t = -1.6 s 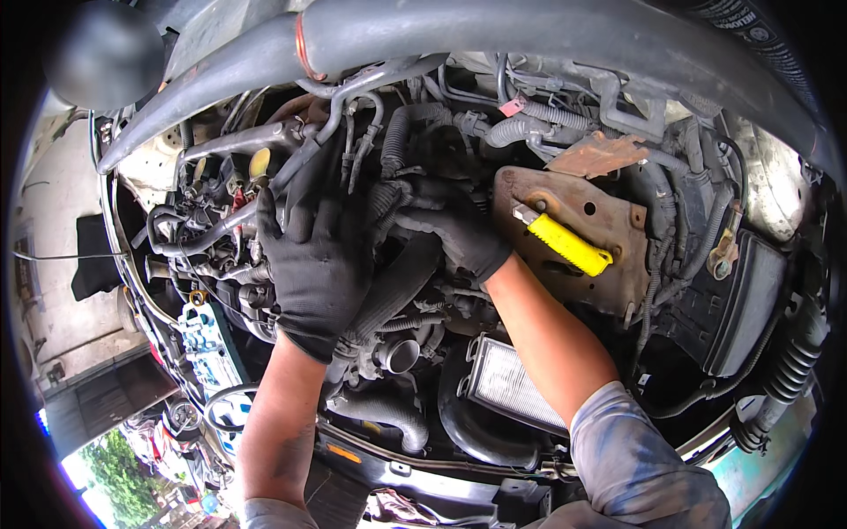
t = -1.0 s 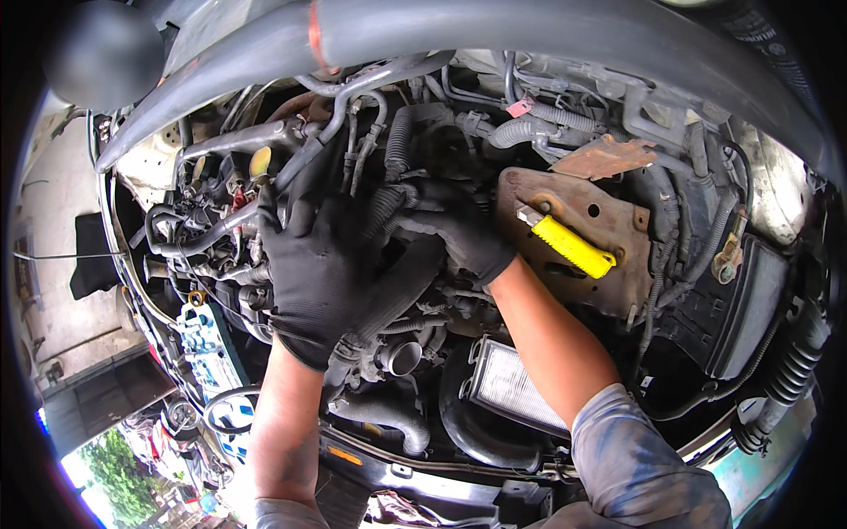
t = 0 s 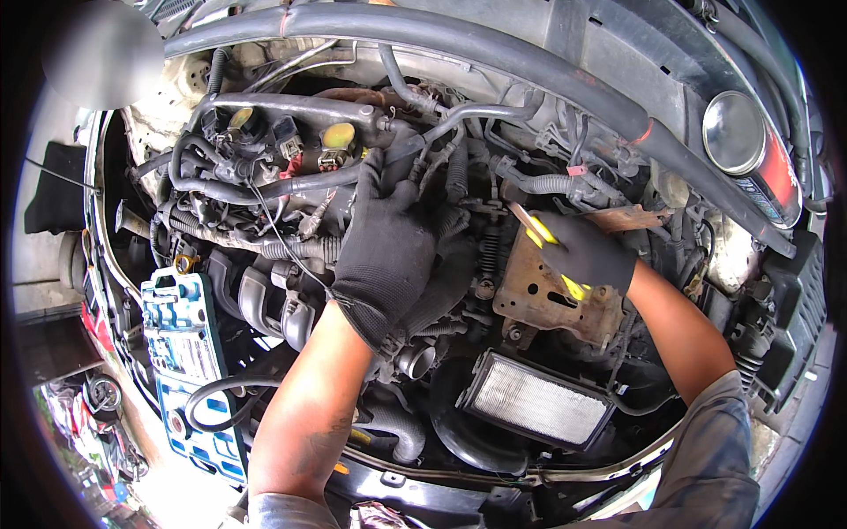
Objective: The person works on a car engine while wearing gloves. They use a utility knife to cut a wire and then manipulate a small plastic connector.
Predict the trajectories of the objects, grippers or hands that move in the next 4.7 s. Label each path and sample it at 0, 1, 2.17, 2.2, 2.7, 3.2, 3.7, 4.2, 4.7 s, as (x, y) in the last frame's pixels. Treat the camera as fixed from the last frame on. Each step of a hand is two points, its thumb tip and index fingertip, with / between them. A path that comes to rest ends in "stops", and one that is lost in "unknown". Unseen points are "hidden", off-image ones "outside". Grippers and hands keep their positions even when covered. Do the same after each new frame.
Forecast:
yellow utility knife: (551, 251) (564, 291) (537, 206) (540, 199) (518, 170) (511, 169) (508, 171) (504, 173) (513, 175)
left hand: (432, 245)/(446, 197) (449, 238)/(457, 182) (436, 258)/(438, 203) (432, 254)/(435, 196) (428, 247)/(448, 197) (426, 245)/(444, 197) (425, 247)/(441, 199) (422, 245)/(439, 199) (448, 249)/(460, 189)
right hand: (542, 255)/(527, 225) (577, 315)/(572, 289) (529, 198)/(498, 199) (546, 187)/(505, 191) (507, 164)/(482, 179) (476, 170)/(474, 183) (484, 164)/(478, 170) (488, 160)/(477, 176) (497, 171)/(490, 178)

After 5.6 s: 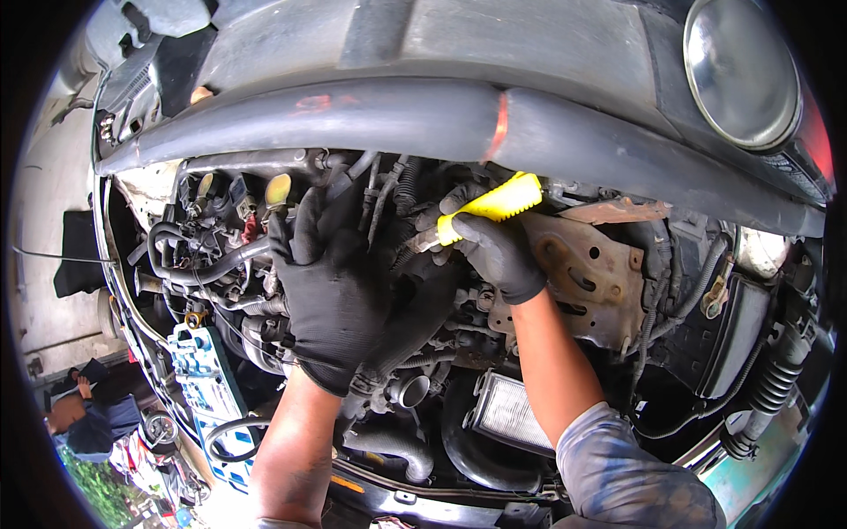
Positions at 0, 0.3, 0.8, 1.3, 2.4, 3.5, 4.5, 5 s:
yellow utility knife: (479, 212) (467, 208) (487, 193) (466, 199) (462, 198) (428, 215) (455, 202) (444, 205)
left hand: (403, 270)/(390, 213) (376, 253)/(363, 223) (374, 263)/(373, 242) (376, 263)/(385, 238) (375, 269)/(381, 245) (371, 257)/(360, 240) (370, 269)/(369, 242) (375, 265)/(361, 253)
right hand: (458, 220)/(448, 205) (433, 212)/(431, 205) (455, 188)/(454, 183) (432, 200)/(434, 195) (457, 165)/(454, 170) (418, 184)/(422, 187) (441, 179)/(439, 170) (438, 173)/(433, 173)

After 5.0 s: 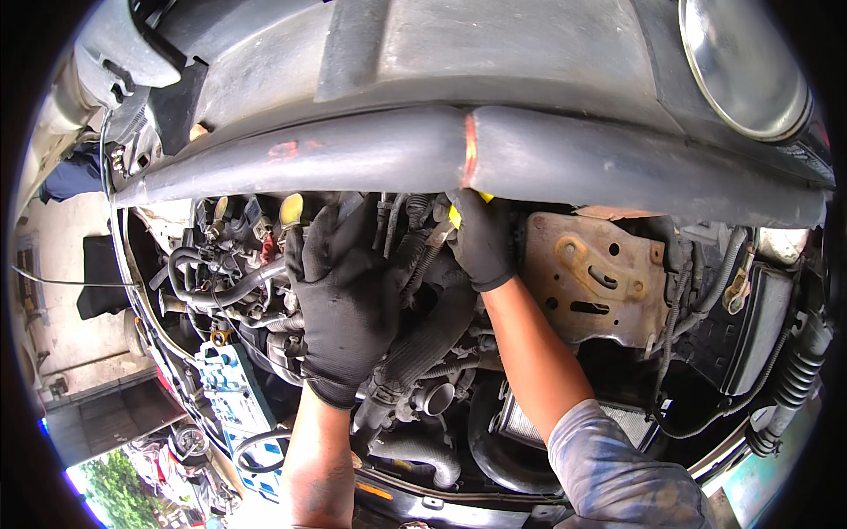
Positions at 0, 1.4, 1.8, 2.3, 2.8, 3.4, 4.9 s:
left hand: (394, 277)/(379, 265) (387, 275)/(376, 263) (384, 277)/(375, 261) (385, 277)/(374, 267) (385, 275)/(374, 266) (391, 273)/(379, 264) (420, 249)/(419, 215)
right hand: (450, 180)/(446, 180) (446, 182)/(448, 174) (434, 191)/(435, 177) (439, 196)/(440, 180) (437, 194)/(440, 181) (444, 198)/(444, 175) (449, 219)/(451, 206)

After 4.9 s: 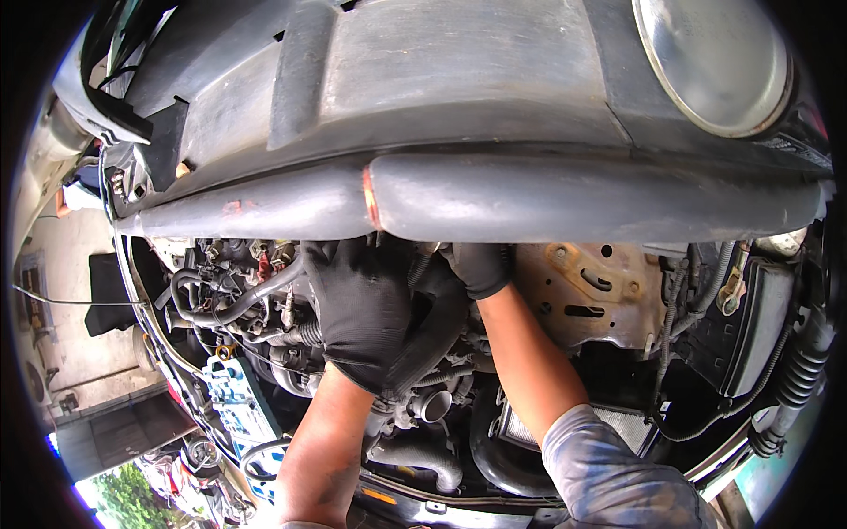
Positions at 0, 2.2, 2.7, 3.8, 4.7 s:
left hand: (408, 262)/(405, 229) (404, 247)/(388, 207) (403, 259)/(394, 208) (405, 263)/(402, 237) (410, 286)/(406, 251)
right hand: (440, 228)/(442, 215) (564, 293)/(590, 270) (493, 304)/(497, 280) (450, 246)/(436, 233) (453, 244)/(437, 224)

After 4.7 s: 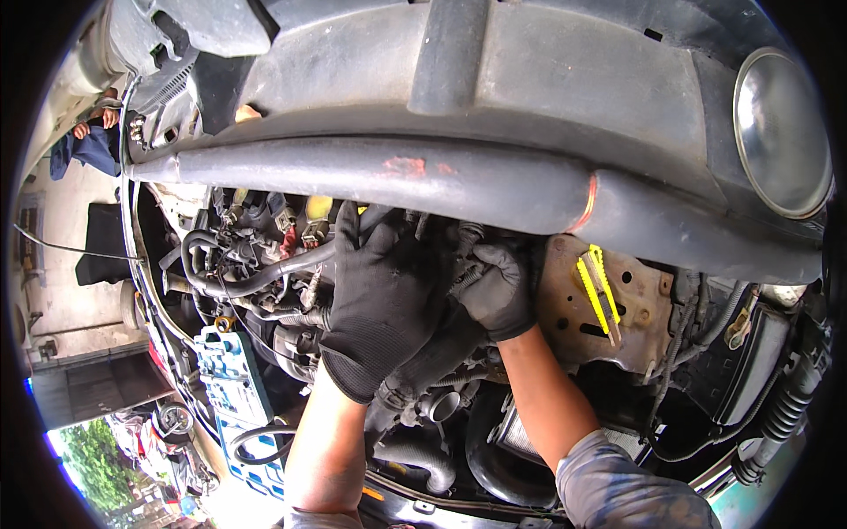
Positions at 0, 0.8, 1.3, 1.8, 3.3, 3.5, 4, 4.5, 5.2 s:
left hand: (443, 284)/(442, 249) (445, 288)/(443, 246) (447, 296)/(442, 230) (465, 301)/(448, 228) (476, 311)/(454, 228) (489, 309)/(468, 228) (493, 288)/(468, 214) (500, 279)/(471, 202) (492, 306)/(465, 209)
right hand: (482, 249)/(468, 226) (452, 274)/(451, 232) (483, 235)/(463, 224) (485, 246)/(475, 231) (485, 254)/(475, 237) (484, 254)/(471, 222) (473, 263)/(464, 222) (477, 268)/(461, 221) (490, 244)/(471, 216)

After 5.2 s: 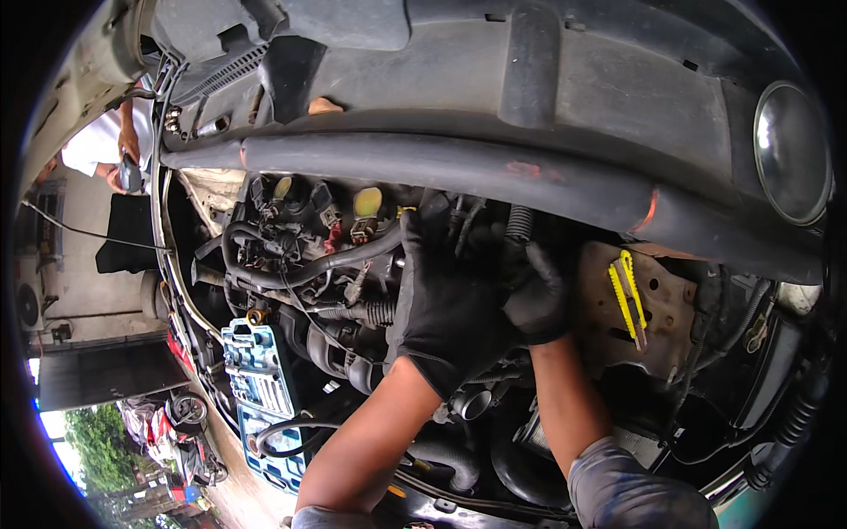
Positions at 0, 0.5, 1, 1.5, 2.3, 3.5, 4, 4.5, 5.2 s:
left hand: (527, 307)/(506, 214) (501, 302)/(496, 260) (489, 302)/(483, 273) (505, 304)/(492, 239) (516, 297)/(496, 249) (477, 305)/(476, 266) (496, 302)/(492, 260) (501, 299)/(496, 234) (495, 304)/(497, 237)
right hand: (524, 249)/(506, 221) (487, 300)/(489, 238) (493, 291)/(494, 236) (504, 263)/(506, 234) (507, 255)/(507, 235) (487, 272)/(492, 234) (488, 299)/(494, 234) (487, 281)/(486, 253) (514, 273)/(514, 255)

